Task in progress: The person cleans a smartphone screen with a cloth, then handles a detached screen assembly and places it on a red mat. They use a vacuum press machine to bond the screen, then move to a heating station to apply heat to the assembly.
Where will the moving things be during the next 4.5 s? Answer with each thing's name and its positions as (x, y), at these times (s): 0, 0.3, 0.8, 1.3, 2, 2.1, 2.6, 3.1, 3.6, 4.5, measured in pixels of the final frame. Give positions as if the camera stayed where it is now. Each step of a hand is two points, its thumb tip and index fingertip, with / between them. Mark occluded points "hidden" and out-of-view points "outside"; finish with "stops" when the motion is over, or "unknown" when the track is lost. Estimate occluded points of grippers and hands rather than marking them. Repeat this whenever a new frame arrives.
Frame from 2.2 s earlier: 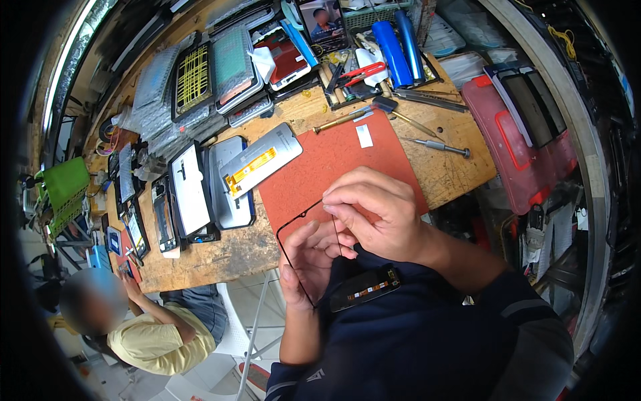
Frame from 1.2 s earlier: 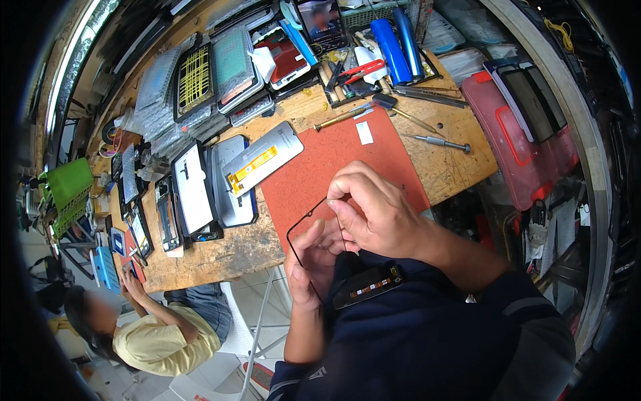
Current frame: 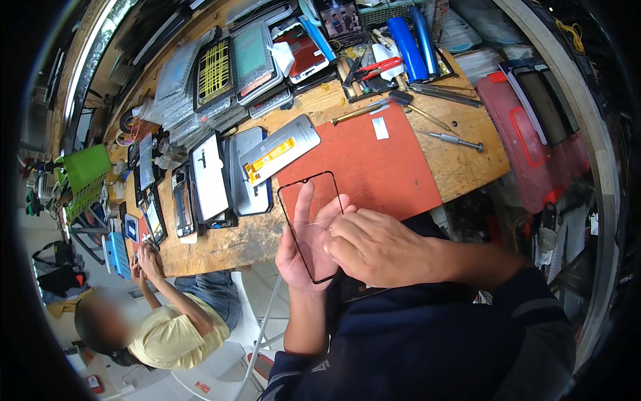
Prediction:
clear front glass with black border: (314, 227) (305, 221) (181, 158) (206, 173) (254, 188) (272, 190) (340, 199) stops
clear protective film: (319, 241) (307, 252) (317, 329) (358, 60) (358, 72) (358, 72) hidden hidden hidden hidden
left hand: (274, 227)/(304, 182) (259, 221)/(287, 172) (133, 173)/(149, 120) (159, 193)/(178, 130) (215, 231)/(208, 154) (197, 251)/(197, 179) (217, 261)/(221, 252) (224, 273)/(226, 266) (299, 264)/(307, 258) (278, 274)/(281, 265)
right hand: (344, 256)/(346, 249) (345, 281)/(345, 272) (342, 314)/(342, 309) (401, 63)/(402, 54) (309, 239)/(310, 129) (328, 227)/(321, 121) (385, 207)/(348, 154) (387, 204)/(356, 146) (418, 230)/(422, 210) (399, 282)/(374, 267)

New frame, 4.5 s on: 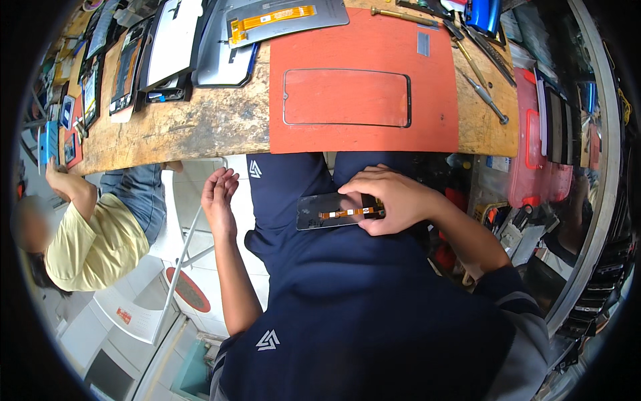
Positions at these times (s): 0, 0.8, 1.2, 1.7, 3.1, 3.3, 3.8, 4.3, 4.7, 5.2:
phone display panel with black front, silver back and orange flex cable: (340, 210) (284, 143) (253, 145) (230, 157) (140, 211) (109, 205) (118, 211) (103, 84) (131, 17) (104, 55)
small white cloth: outside outside outside outside outside outside outside outside outside (137, 0)
left hand: (218, 180)/(222, 170) (217, 215)/(217, 204) (264, 242)/(253, 229) (323, 243)/(309, 228) (157, 226)/(154, 196) (112, 223)/(118, 185) (117, 229)/(119, 192) (85, 120)/(117, 56) (105, 52)/outside (88, 80)/(124, 21)
right hand: (366, 223)/(342, 197) (353, 150)/(271, 150) (313, 148)/(244, 155) (288, 161)/(229, 173) (495, 93)/(497, 96) outside outside outside outside outside

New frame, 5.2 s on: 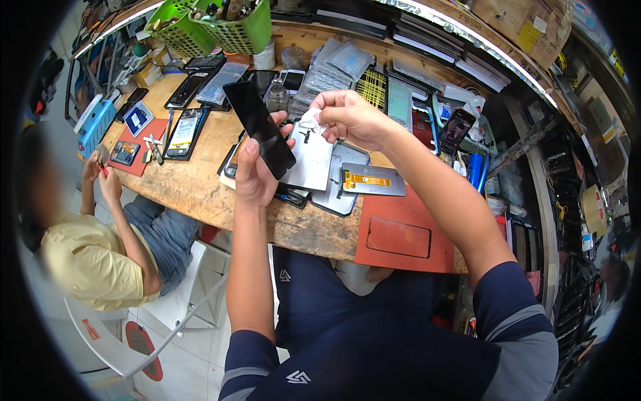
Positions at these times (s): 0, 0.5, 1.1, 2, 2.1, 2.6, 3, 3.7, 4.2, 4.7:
phone display panel with black front, silver back and orange flex cable: (259, 130) (262, 133) (226, 161) (242, 164) (243, 164) (258, 174) (266, 176) (253, 167) (260, 172) (254, 169)
small white cloth: (311, 119) (288, 121) (281, 74) (260, 96) (257, 99) (233, 147) (230, 139) (248, 144) (244, 131) (279, 197)
left hand: (251, 141)/(275, 114) (261, 149)/(275, 122) (204, 174)/(224, 141) (220, 169)/(233, 141) (221, 170)/(235, 141) (230, 175)/(237, 145) (221, 180)/(244, 143) (213, 180)/(230, 142) (231, 175)/(239, 144) (229, 170)/(240, 142)
right hand: (309, 117)/(309, 116) (290, 126)/(286, 127) (290, 87)/(291, 87) (278, 80)/(274, 77) (268, 98)/(265, 93) (249, 155)/(244, 151) (246, 145)/(239, 139) (259, 154)/(257, 148) (255, 138)/(253, 135) (294, 201)/(285, 199)

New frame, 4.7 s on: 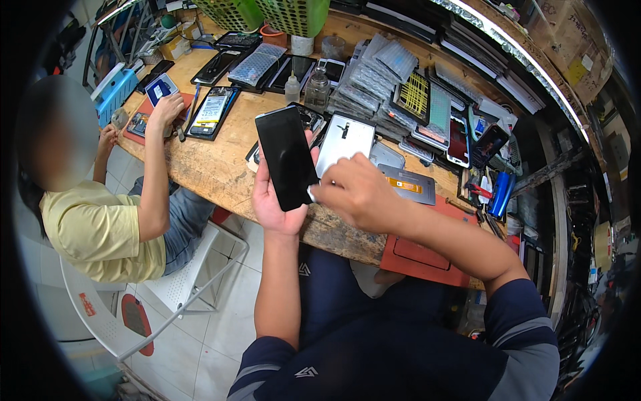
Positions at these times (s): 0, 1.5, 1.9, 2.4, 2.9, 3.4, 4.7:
phone display panel with black front, silver back and orange flex cable: (287, 158) (301, 161) (304, 166) (300, 159) (313, 165) (313, 168) (318, 170)
small white cloth: (312, 192) (297, 167) (288, 140) (297, 125) (306, 110) (323, 122) (296, 128)
left hand: (259, 157)/(275, 128) (262, 163)/(283, 129) (252, 167)/(283, 130) (245, 175)/(283, 134) (277, 166)/(293, 130) (284, 168)/(292, 132) (288, 166)/(300, 133)
right hand: (328, 198)/(319, 195) (310, 176)/(308, 174) (298, 151)/(300, 148) (310, 216)/(307, 210) (315, 115)/(315, 109) (331, 128)/(328, 125) (306, 137)/(307, 133)

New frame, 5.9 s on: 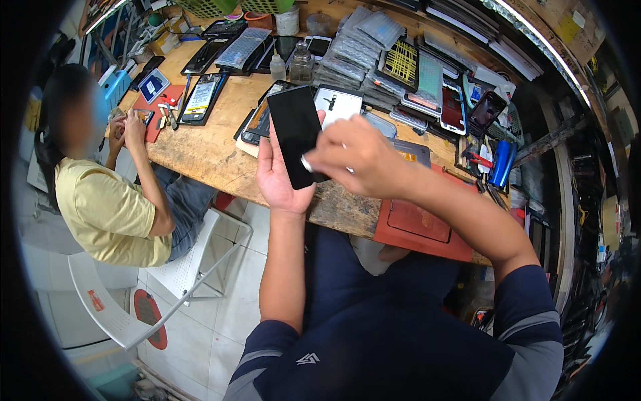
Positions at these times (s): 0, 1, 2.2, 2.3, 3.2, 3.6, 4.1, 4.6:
phone display panel with black front, silver back and orange flex cable: (297, 137) (296, 133) (325, 138) (326, 140) (315, 130) (328, 122) (358, 118) (361, 109)
small white cloth: (307, 163) (385, 102) (301, 90) (296, 95) (397, 49) (395, 56) stops
left hand: (262, 139)/(278, 106) (266, 135)/(271, 103) (269, 135)/(303, 99) (270, 137)/(305, 102) (280, 128)/(294, 96) (299, 117)/(312, 87) (327, 113)/(344, 81) (333, 100)/(349, 69)
right hand: (321, 171)/(314, 166) (390, 106)/(392, 99) (315, 95)/(316, 90) (307, 100)/(308, 97) (407, 37)/(411, 33) (425, 65)/(428, 65) (439, 81)/(442, 78) (441, 89)/(440, 85)

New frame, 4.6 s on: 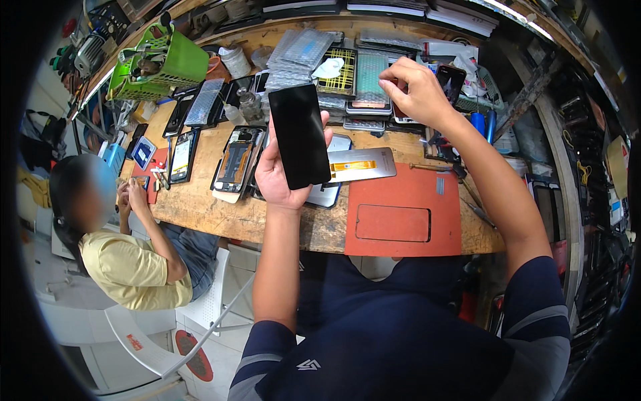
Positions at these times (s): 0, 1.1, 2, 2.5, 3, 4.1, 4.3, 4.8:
phone display panel with black front, silver back and orange flex cable: (299, 136) (390, 150) (416, 163) (403, 203) (391, 225) stops
left hand: (270, 138)/(279, 103) (372, 172)/(392, 103) (279, 282)/(270, 277) (322, 280)/(323, 278) (366, 266)/(371, 248) (368, 265)/(373, 243) stops
right hand: (383, 85)/(382, 80) (398, 172)/(387, 124) (437, 189)/(439, 150) (429, 227)/(427, 188) (419, 245)/(414, 209) stops

